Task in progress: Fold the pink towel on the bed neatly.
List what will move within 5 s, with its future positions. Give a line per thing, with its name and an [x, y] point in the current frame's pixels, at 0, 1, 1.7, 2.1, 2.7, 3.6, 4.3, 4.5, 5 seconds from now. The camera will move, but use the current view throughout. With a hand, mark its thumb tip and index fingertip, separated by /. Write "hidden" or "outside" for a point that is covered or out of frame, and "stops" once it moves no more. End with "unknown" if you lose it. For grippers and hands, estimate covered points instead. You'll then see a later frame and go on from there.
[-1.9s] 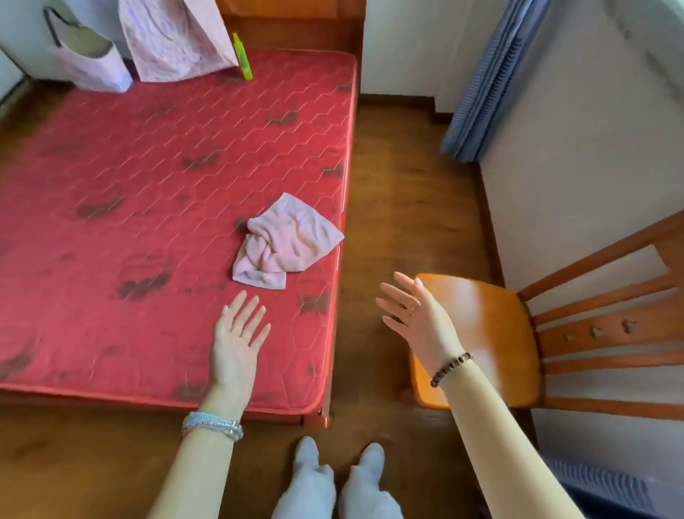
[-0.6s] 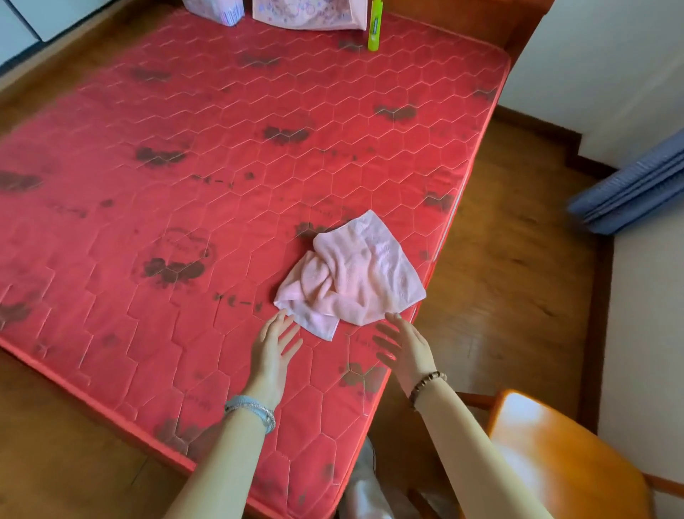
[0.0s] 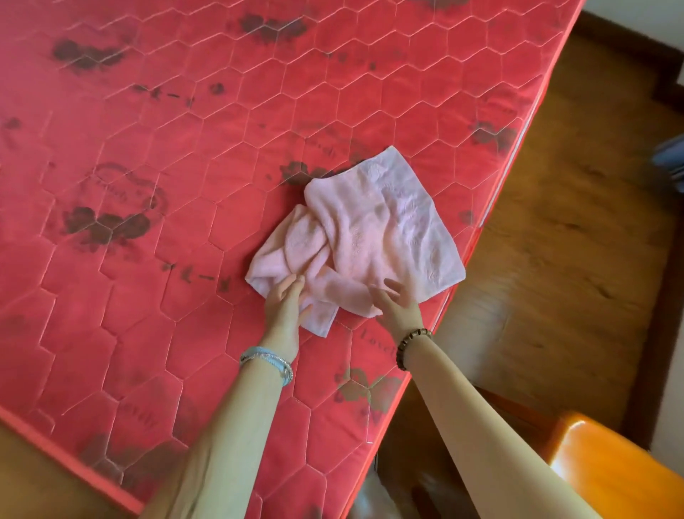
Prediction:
pink towel: [356, 241] [302, 318] [241, 380] [261, 358] [259, 367] hidden hidden hidden outside
left hand: [303, 280]/[305, 273] [196, 336]/[192, 334] [166, 435]/[164, 414] [219, 441]/[213, 423] [228, 450]/[234, 436] unknown
right hand: [370, 287]/[384, 283] [273, 375]/[285, 383] [279, 389]/[288, 368] [358, 346]/[366, 328] [353, 360]/[357, 357] unknown

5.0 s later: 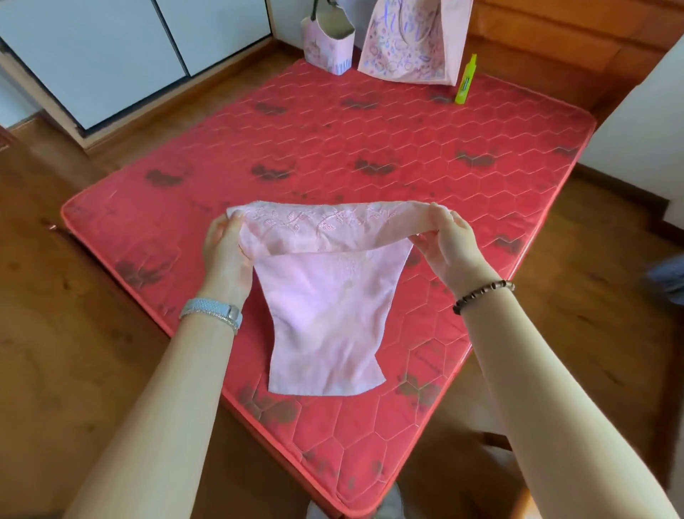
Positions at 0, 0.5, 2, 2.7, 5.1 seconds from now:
pink towel: [329, 284] [324, 320] [323, 329] [339, 362] [334, 354]
left hand: [243, 216]/[241, 216] [277, 337]/[278, 332] [274, 367]/[275, 374] [294, 369]/[291, 371] unknown
right hand: [428, 212]/[423, 209] [378, 326]/[378, 328] [381, 373]/[383, 370] [386, 361]/[392, 360] unknown

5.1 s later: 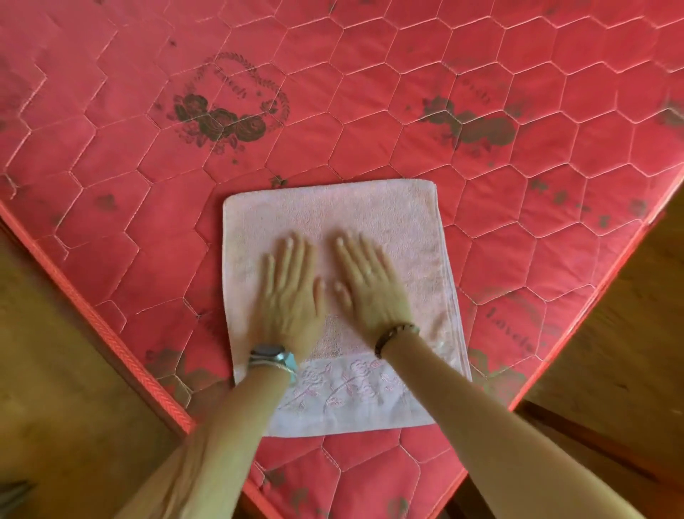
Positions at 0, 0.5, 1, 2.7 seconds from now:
pink towel: [340, 305] [340, 305] [340, 305] [347, 340]

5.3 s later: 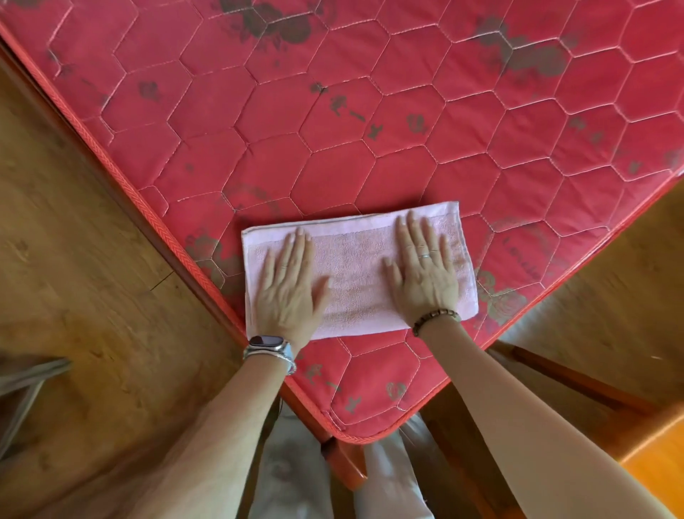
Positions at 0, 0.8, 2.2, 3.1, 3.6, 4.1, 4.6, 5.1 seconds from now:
pink towel: [357, 274] [357, 274] [398, 268] [423, 267] [423, 267] [423, 268] [418, 268] [427, 265]
left hand: [326, 276]/[304, 234] [273, 284]/[255, 250] [356, 274]/[367, 241] [421, 280]/[407, 237] [419, 274]/[398, 228] [407, 280]/[390, 239] [398, 262]/[380, 280] [401, 259]/[379, 267]
right hand: [390, 255]/[404, 217] [410, 261]/[428, 221] [395, 260]/[411, 262] [445, 262]/[442, 229] [429, 259]/[438, 220] [449, 273]/[463, 236] [450, 260]/[467, 262] [461, 251]/[476, 278]

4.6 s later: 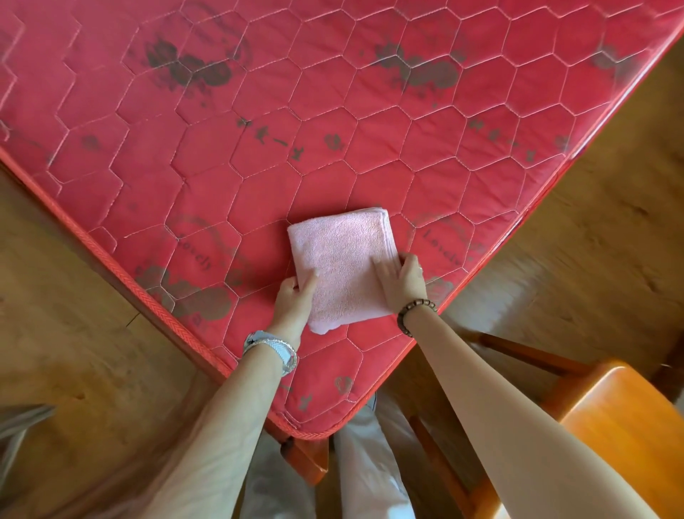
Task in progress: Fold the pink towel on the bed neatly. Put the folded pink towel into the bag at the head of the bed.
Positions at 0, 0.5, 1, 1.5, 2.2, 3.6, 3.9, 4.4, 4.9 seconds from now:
pink towel: [345, 268] [335, 263] [247, 353] outside outside hidden hidden hidden hidden
left hand: [323, 265]/[318, 283] [308, 260]/[304, 271] [200, 361]/[202, 356] outside outside unknown
right hand: [372, 256]/[394, 257] [365, 247]/[384, 269] [295, 321]/[337, 346] [93, 417]/[173, 413] outside unknown

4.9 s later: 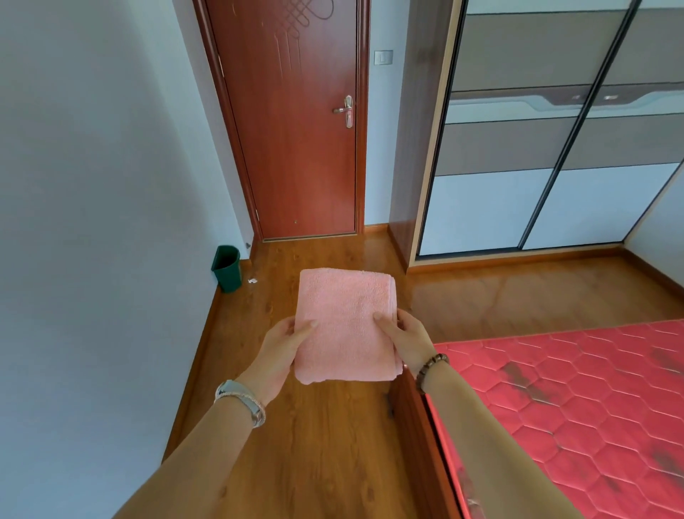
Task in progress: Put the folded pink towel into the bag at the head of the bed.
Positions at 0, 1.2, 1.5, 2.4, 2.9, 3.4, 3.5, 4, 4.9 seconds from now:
pink towel: [347, 325] [340, 197] [357, 190] [424, 166] [452, 154] [486, 165] [498, 166] [554, 165] [632, 156]
left hand: [316, 321]/[311, 318] [325, 185]/[324, 194] [342, 179]/[342, 187] [413, 156]/[412, 161] [443, 143]/[447, 151] [481, 156]/[484, 164] [492, 156]/[496, 163] [548, 153]/[551, 160] [629, 143]/[633, 151]
right hand: [376, 313]/[375, 319] [357, 189]/[359, 197] [373, 182]/[375, 190] [439, 160]/[438, 174] [465, 149]/[464, 163] [496, 157]/[497, 175] [507, 158]/[508, 176] [568, 164]/[565, 173] [644, 156]/[644, 162]

